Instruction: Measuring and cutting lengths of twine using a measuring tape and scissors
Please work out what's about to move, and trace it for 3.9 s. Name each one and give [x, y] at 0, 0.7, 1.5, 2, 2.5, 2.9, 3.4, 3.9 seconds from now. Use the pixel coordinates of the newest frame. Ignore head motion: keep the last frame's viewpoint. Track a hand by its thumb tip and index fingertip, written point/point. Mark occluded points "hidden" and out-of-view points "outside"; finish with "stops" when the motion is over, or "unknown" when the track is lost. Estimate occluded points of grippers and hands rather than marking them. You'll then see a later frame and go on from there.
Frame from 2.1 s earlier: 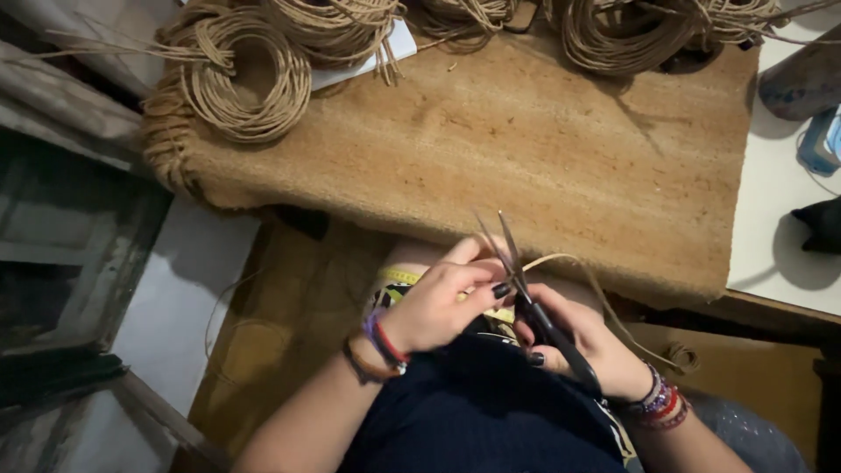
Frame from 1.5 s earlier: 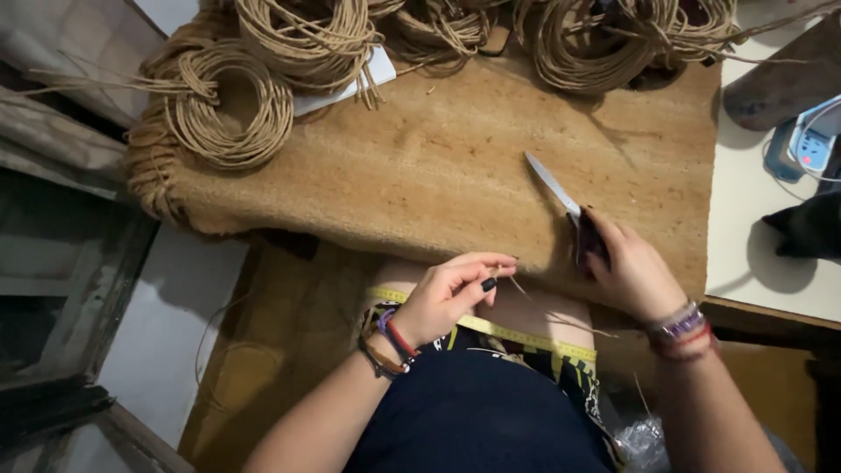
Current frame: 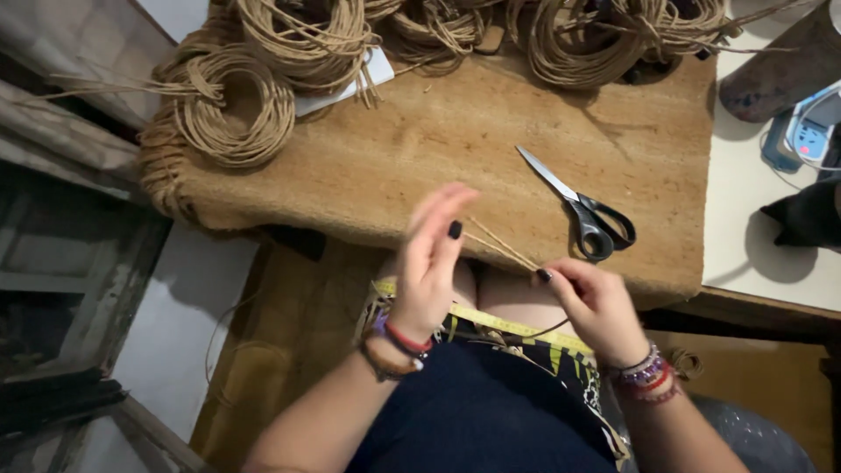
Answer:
bunch of twine strands: [502, 246] [513, 266] [518, 260] [548, 291] [562, 322] [536, 243] [535, 248] [534, 274]
left hand: [451, 222]/[477, 197] [400, 244]/[401, 239] [359, 239]/[359, 246] [456, 297]/[485, 295] [552, 329]/[560, 306] [365, 232]/[369, 232] [369, 234]/[382, 238] [431, 268]/[448, 261]
right hand: [544, 273]/[533, 267] [652, 308]/[644, 307] [687, 308]/[682, 305] [631, 316]/[623, 310] [574, 329]/[584, 336] [703, 305]/[696, 296] [710, 301]/[698, 293] [641, 304]/[639, 301]

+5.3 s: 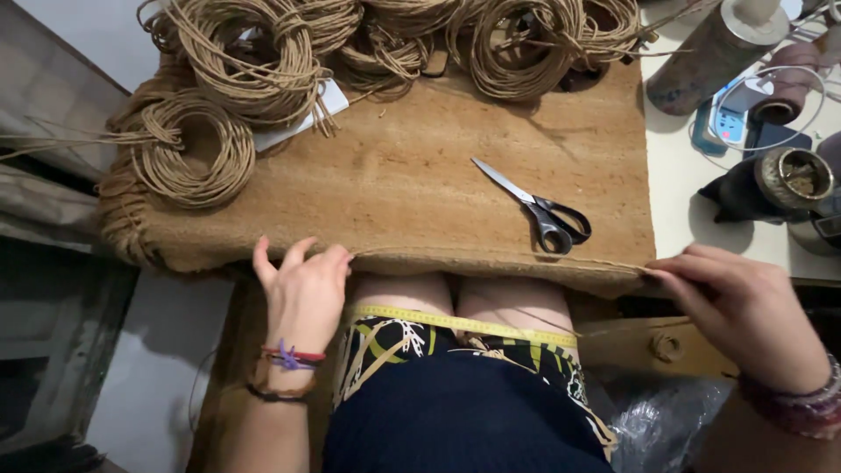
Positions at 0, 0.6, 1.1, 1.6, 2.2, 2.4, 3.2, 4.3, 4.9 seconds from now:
black-handled scissors: [535, 206] [535, 206] [535, 206] [535, 206] [535, 206] [535, 206] [535, 206] [571, 242] [475, 313]
bunch of twine strands: [499, 256] [495, 260] [513, 262] [522, 285] [515, 295] [487, 265] [477, 271] [415, 257] [456, 294]
left hand: [343, 262]/[347, 268] [354, 262]/[353, 268] [396, 269]/[402, 276] [459, 297]/[476, 299] [501, 297]/[500, 302] [380, 271]/[390, 273] [353, 285]/[350, 287] [399, 272]/[407, 292] [442, 309]/[431, 330]
right hand: [657, 281]/[652, 275] [647, 279]/[637, 274] [637, 275]/[628, 270] [570, 294]/[568, 290] [535, 301]/[530, 293] [593, 282]/[588, 279] [612, 290]/[605, 281] [573, 291]/[561, 248] [507, 369]/[463, 319]

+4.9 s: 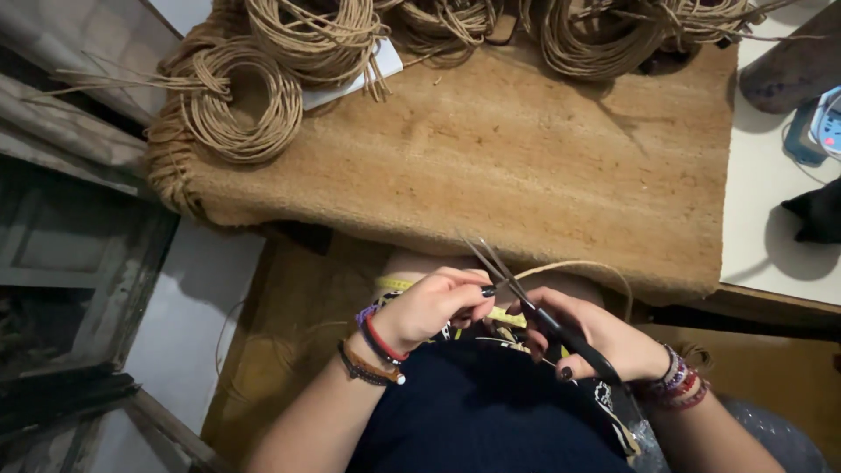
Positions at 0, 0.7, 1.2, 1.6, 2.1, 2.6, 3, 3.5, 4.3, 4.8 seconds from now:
black-handled scissors: [534, 313] [545, 315] [560, 285] [598, 199] stops
bunch of twine strands: [502, 284] [516, 297] [509, 267] [521, 259] [503, 236] [496, 249] [514, 254] [535, 257] [536, 260] [562, 285]
left hand: [485, 297]/[472, 318] [503, 297]/[507, 319] [503, 281]/[504, 302] [510, 275]/[515, 303] [494, 228]/[520, 227] [463, 194]/[480, 200] [465, 257]/[461, 198] [410, 245]/[411, 246] [392, 247]/[377, 256] [493, 290]/[501, 288]
right hand: [554, 373]/[505, 311] [569, 384]/[511, 307] [553, 332]/[546, 283] [596, 250]/[579, 218] [525, 289]/[524, 300] [533, 287]/[514, 308] [590, 286]/[580, 290] [680, 294]/[676, 298] [702, 305]/[703, 313] [634, 312]/[635, 313]

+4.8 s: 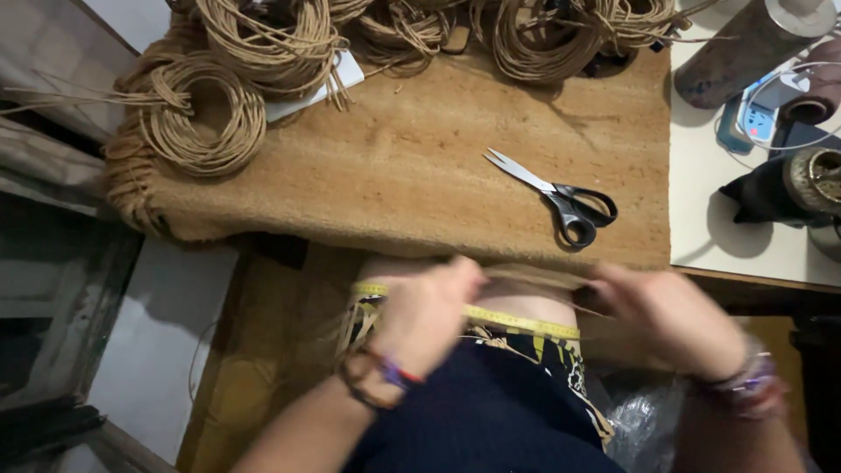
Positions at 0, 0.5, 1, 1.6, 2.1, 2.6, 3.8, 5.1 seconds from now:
bunch of twine strands: [531, 276] [499, 278] [510, 250] [528, 262] [540, 307] [507, 259] [531, 265] [537, 276]
left hand: [466, 285]/[474, 283] [416, 298]/[428, 240] [364, 239]/[355, 250] [432, 258]/[430, 262] [548, 330]/[547, 273] [399, 270]/[399, 215] [451, 272]/[451, 275] [485, 284]/[489, 287]
right hand: [600, 297]/[601, 298] [595, 301]/[612, 304] [685, 283]/[685, 291] [644, 291]/[643, 288] [546, 310]/[554, 302] [627, 290]/[629, 286] [617, 293]/[614, 285] [590, 294]/[580, 283]

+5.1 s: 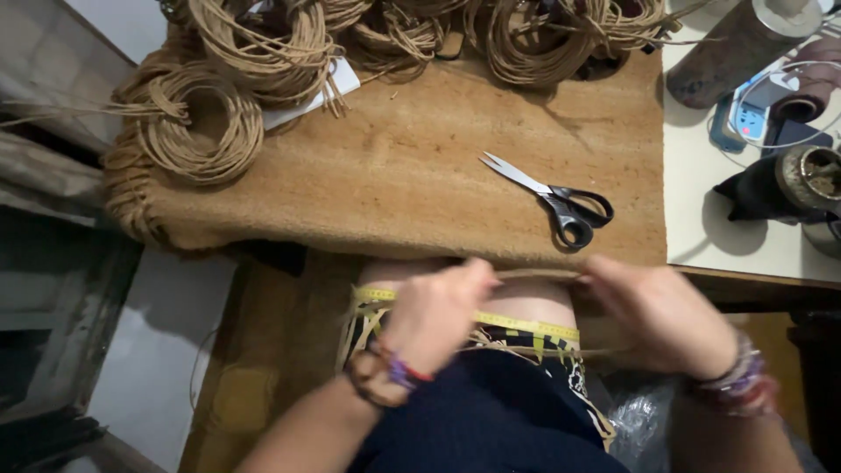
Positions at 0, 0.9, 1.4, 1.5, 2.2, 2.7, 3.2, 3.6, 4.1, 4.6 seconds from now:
black-handled scissors: [549, 197] [549, 197] [549, 197] [549, 197] [558, 196] [527, 286] [505, 290] [541, 241] [560, 198] [560, 198]
bunch of twine strands: [536, 275] [483, 253] [521, 286] [520, 287] [472, 251] [422, 229] [475, 287] [468, 261] [469, 231] [470, 254]
left hand: [484, 284]/[488, 287] [371, 256]/[367, 259] [484, 296]/[477, 300] [479, 300]/[470, 304] [456, 269]/[463, 278] [404, 246]/[421, 256] [478, 293]/[482, 315] [464, 276]/[489, 260] [445, 242]/[468, 231] [465, 239]/[482, 246]
right hand: [589, 292]/[579, 281] [610, 283]/[611, 280] [574, 296]/[548, 278] [585, 289]/[560, 273] [582, 232]/[588, 179] [575, 342]/[511, 307] [513, 342]/[489, 326] [549, 285]/[543, 234] [518, 275]/[522, 299] [491, 293]/[489, 305]

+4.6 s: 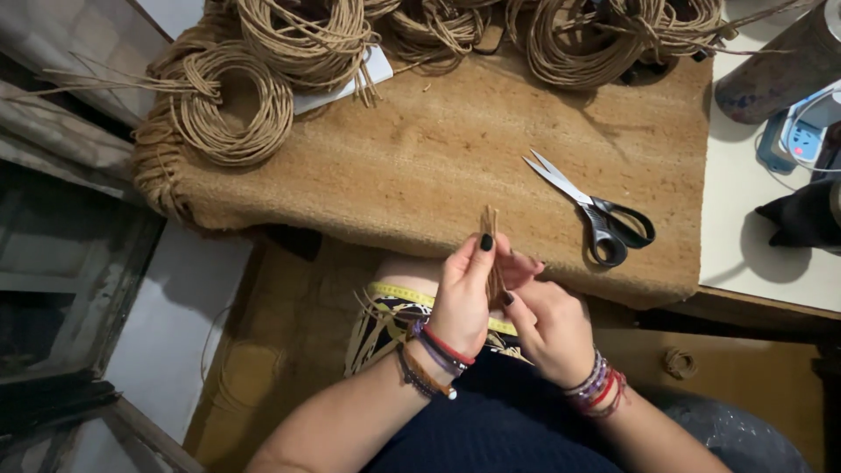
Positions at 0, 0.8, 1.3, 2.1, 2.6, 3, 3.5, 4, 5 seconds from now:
bunch of twine strands: [493, 258] [499, 260] [499, 268] [541, 323] [522, 277] [543, 323] [506, 263] [530, 274] [514, 257]
left hand: [489, 242]/[506, 250] [482, 225]/[480, 184] [484, 228]/[489, 194] [534, 325]/[553, 279] [395, 257]/[382, 257] [541, 339]/[542, 290] [359, 261]/[347, 272] [441, 271]/[431, 274] [367, 239]/[349, 254]
right hand: [511, 299]/[507, 310] [519, 296]/[517, 321] [519, 303]/[517, 332] [536, 311]/[551, 335] [661, 330]/[670, 343] [542, 330]/[552, 330] [667, 318]/[653, 295] [635, 311]/[638, 314] [680, 309]/[677, 309]

